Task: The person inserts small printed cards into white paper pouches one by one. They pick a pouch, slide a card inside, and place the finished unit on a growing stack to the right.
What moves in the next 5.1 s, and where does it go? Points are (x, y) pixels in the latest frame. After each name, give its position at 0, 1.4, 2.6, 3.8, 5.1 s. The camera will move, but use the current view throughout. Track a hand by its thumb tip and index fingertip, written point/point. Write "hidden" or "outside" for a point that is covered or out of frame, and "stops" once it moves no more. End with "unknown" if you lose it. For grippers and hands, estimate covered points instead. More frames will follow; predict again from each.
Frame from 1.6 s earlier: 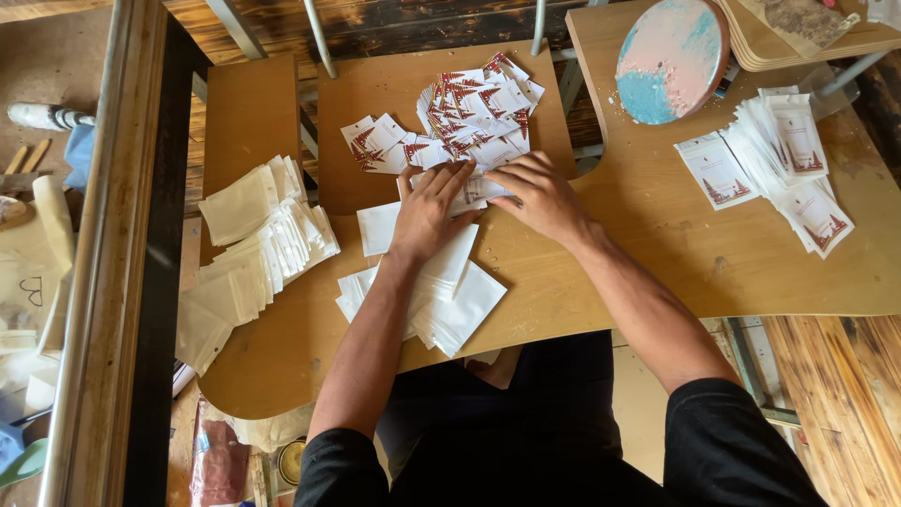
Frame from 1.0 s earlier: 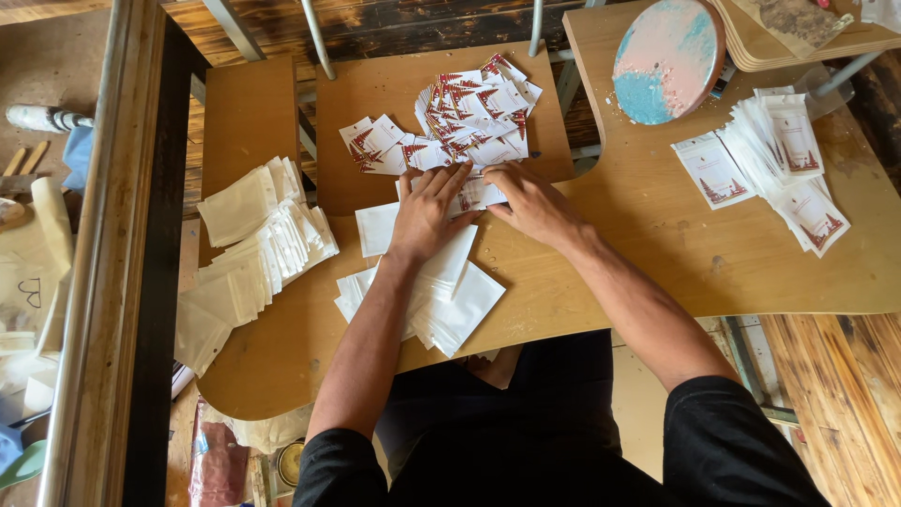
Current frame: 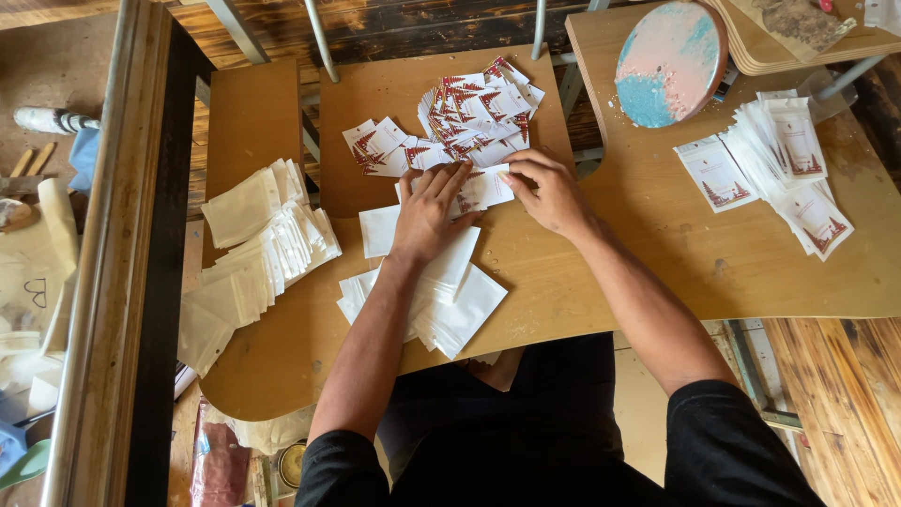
right hand: (507, 174)/(509, 176) (493, 192)/(500, 201) (493, 192)/(500, 196) (497, 192)/(494, 193) (489, 200)/(494, 195)

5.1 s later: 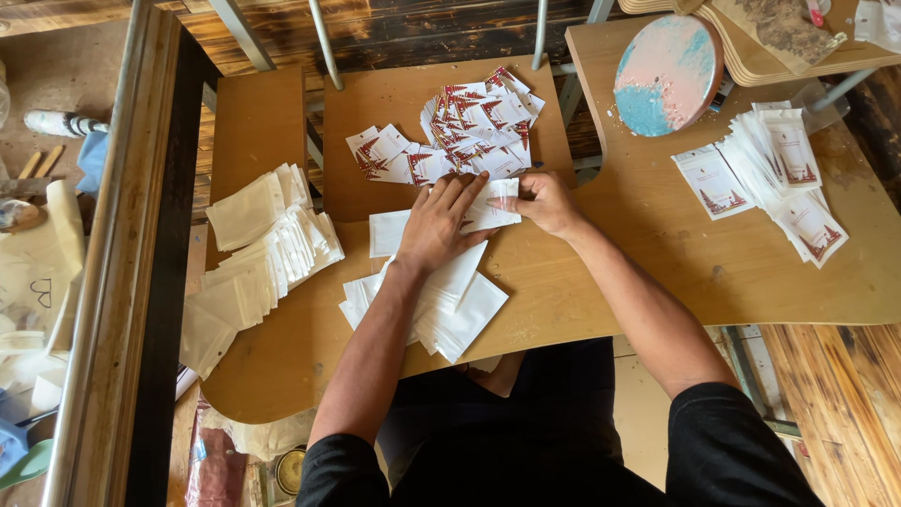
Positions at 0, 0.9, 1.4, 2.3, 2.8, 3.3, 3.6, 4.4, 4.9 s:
white pouch with clear front: (480, 207) (482, 209) (482, 209) (482, 207) (481, 204) (494, 188) (501, 204) (493, 212) (496, 218)
white card with red print: (479, 208) (479, 211) (479, 210) (479, 209) (478, 205) (491, 198) (505, 213) (496, 222) (498, 227)
left hand: (491, 230)/(486, 174) (490, 232)/(489, 178) (489, 232)/(488, 177) (488, 232)/(487, 175) (488, 229)/(485, 174) (480, 201)/(468, 173) (476, 200)/(465, 199) (476, 196)/(466, 203) (479, 196)/(472, 208)
right hand: (490, 206)/(495, 201) (487, 207)/(499, 203) (487, 206)/(499, 200) (493, 206)/(498, 201) (496, 201)/(501, 201) (507, 176)/(505, 175) (505, 179)/(511, 186) (496, 189)/(505, 192) (487, 190)/(489, 194)

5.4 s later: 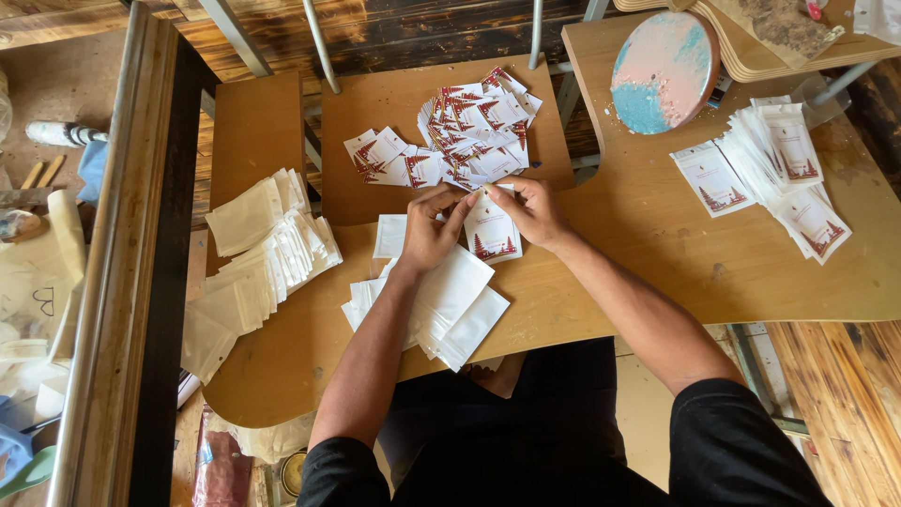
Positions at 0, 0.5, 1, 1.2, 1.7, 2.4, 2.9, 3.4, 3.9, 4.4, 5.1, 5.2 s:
white pouch with clear front: (491, 224) (488, 222) (479, 206) (475, 206) (494, 191) (553, 177) (706, 174) (718, 169) (713, 156) (705, 176) stops
white card with red print: (493, 232) (488, 230) (480, 214) (478, 215) (500, 200) (563, 184) (710, 183) (723, 177) (717, 180) (710, 183) stops
white pouch with clear front: (394, 237) (394, 237) (394, 237) (394, 237) (394, 237) (394, 237) (394, 237) (394, 237) (413, 217) (416, 192) (456, 175) (457, 176)
left hand: (476, 196)/(478, 204) (465, 190)/(473, 207) (444, 181)/(453, 207) (430, 176)/(462, 183) (434, 186)/(428, 179) (451, 200)/(426, 187) (453, 191)/(426, 193) (454, 189)/(427, 193) (428, 172)/(418, 163) (381, 171)/(376, 143) (449, 187)/(436, 146) (447, 190)/(443, 150)
right hand: (488, 189)/(485, 203) (502, 180)/(509, 210) (489, 197)/(505, 222) (483, 206)/(501, 223) (507, 182)/(513, 194) (576, 183)/(577, 165) (731, 183)/(743, 172) (741, 180)/(762, 176) (671, 174)/(682, 178) (483, 194)/(488, 182) (474, 189)/(477, 195) (476, 189)/(480, 195)

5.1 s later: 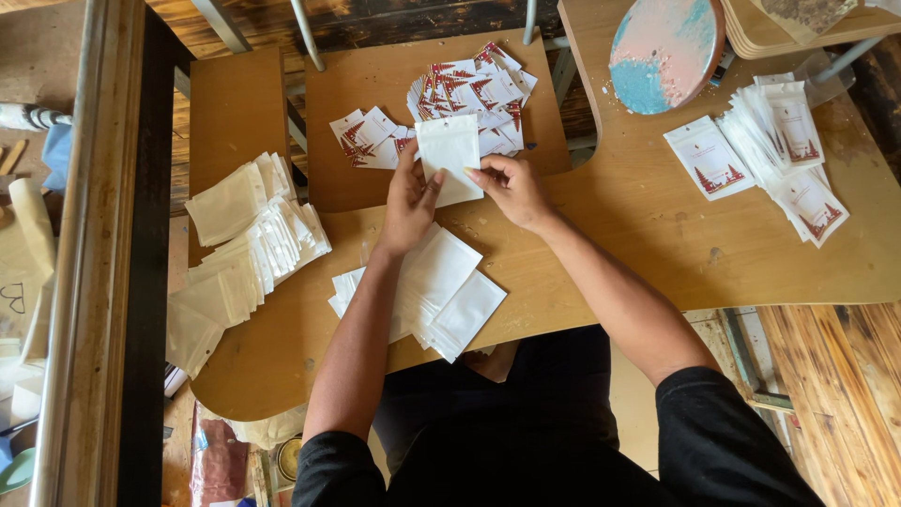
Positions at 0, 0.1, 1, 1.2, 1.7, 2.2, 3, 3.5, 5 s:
white pouch with clear front: (450, 161) (451, 161) (459, 173) (456, 169) (453, 171) (454, 168) (438, 184) (436, 183) (433, 178)
left hand: (443, 172)/(429, 128) (440, 175)/(435, 133) (434, 184)/(415, 128) (419, 176)/(390, 125) (419, 178)/(416, 137) (417, 174)/(409, 129) (474, 211)/(468, 154) (459, 201)/(464, 164) (471, 197)/(462, 152)
right hand: (468, 173)/(471, 180) (471, 174)/(475, 180) (489, 167)/(494, 139) (477, 178)/(480, 153) (477, 175)/(481, 165) (480, 167)/(480, 166) (466, 192)/(467, 188) (460, 199)/(459, 180) (516, 99)/(481, 76)

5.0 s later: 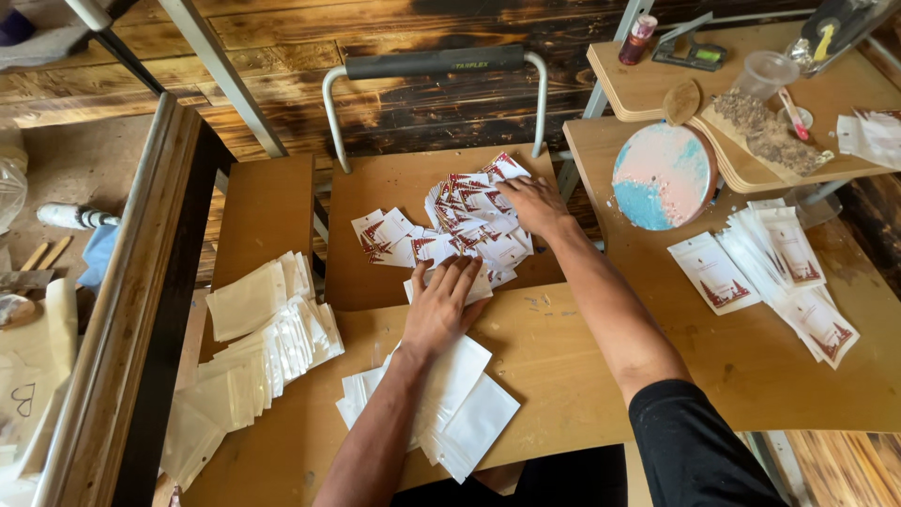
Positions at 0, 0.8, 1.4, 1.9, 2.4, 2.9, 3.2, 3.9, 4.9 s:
white card with red print: hidden (503, 215) (518, 268) (508, 278) (504, 282) (499, 287) (495, 291) (489, 294) (482, 283)
right hand: (527, 207)/(495, 186) (503, 238)/(499, 197) (517, 290)/(517, 243) (509, 297)/(509, 259) (507, 294)/(505, 268) (502, 299)/(498, 277) (497, 301)/(492, 280) (493, 304)/(487, 283) (507, 278)/(506, 266)

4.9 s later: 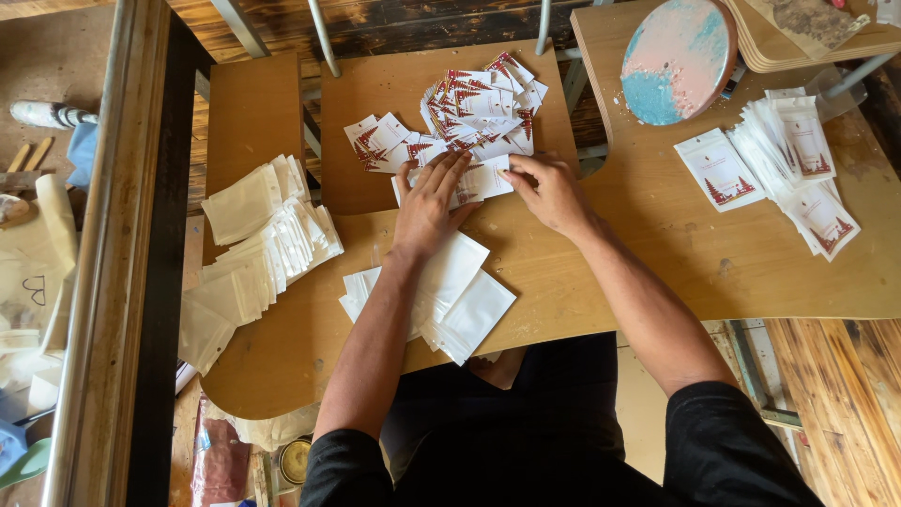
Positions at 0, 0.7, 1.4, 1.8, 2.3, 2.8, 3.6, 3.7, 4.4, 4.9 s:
white pouch with clear front: (466, 183) (468, 192) (470, 187) (471, 191) (474, 195) (475, 195) (479, 195) (479, 197) (480, 197) (477, 174)
white card with red print: (480, 180) (480, 192) (481, 186) (480, 191) (480, 198) (479, 198) (479, 198) (479, 200) (479, 200) (468, 182)
left hand: (477, 205)/(468, 157) (490, 214)/(486, 166) (482, 213)/(476, 157) (485, 219)/(483, 162) (485, 222)/(490, 167) (483, 223)/(490, 164) (486, 224)/(488, 166) (487, 224)/(490, 167) (488, 221)/(490, 170) (497, 217)/(455, 138)
right hand: (506, 175)/(505, 162) (492, 183)/(486, 181) (504, 180)/(503, 193) (496, 186)/(499, 192) (493, 193)/(503, 194) (495, 198)/(488, 192) (492, 198)/(498, 194) (491, 200)/(501, 195) (492, 198)/(500, 195) (495, 186)/(492, 186)

